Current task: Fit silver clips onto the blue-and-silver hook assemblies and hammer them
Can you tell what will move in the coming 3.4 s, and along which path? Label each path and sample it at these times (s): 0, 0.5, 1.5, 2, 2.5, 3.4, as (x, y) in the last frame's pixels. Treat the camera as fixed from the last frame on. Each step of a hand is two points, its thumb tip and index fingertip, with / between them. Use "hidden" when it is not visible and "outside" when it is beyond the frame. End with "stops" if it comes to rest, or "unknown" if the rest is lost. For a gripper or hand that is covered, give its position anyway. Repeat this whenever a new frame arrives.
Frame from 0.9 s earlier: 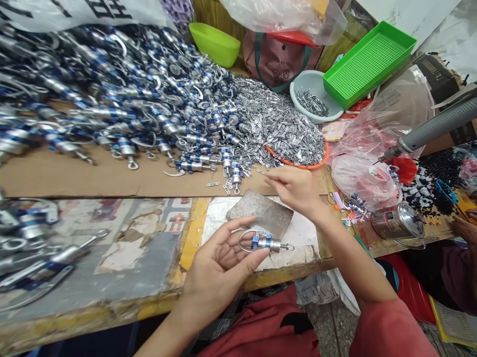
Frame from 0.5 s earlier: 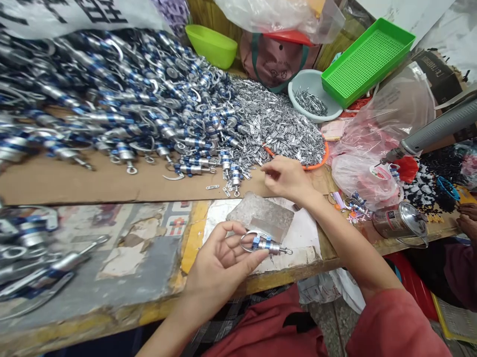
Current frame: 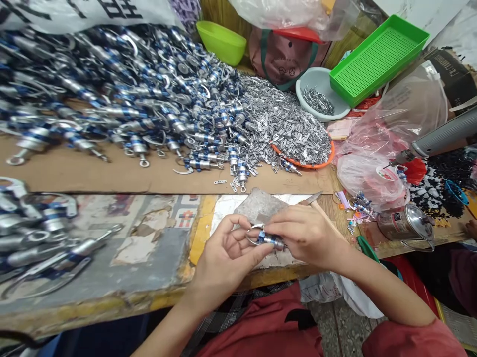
blue-and-silver hook assembly: (268, 239) (272, 237) (270, 236) (247, 224) outside hidden
small wooden-handled hammer: (314, 202) (314, 202) (299, 226) (326, 197) (317, 193) (317, 193)
blue-and-silver hook assembly: (242, 172) (242, 172) (242, 172) (242, 172) (242, 172) (257, 193)
left hand: (272, 243)/(248, 229) (271, 245)/(248, 231) (273, 242)/(248, 230) (227, 229)/(203, 218) unknown
right hand: (280, 227)/(265, 236) (320, 220)/(311, 208) (313, 248)/(292, 227) (325, 222)/(323, 202) (320, 205)/(320, 199) (278, 173)/(266, 168)

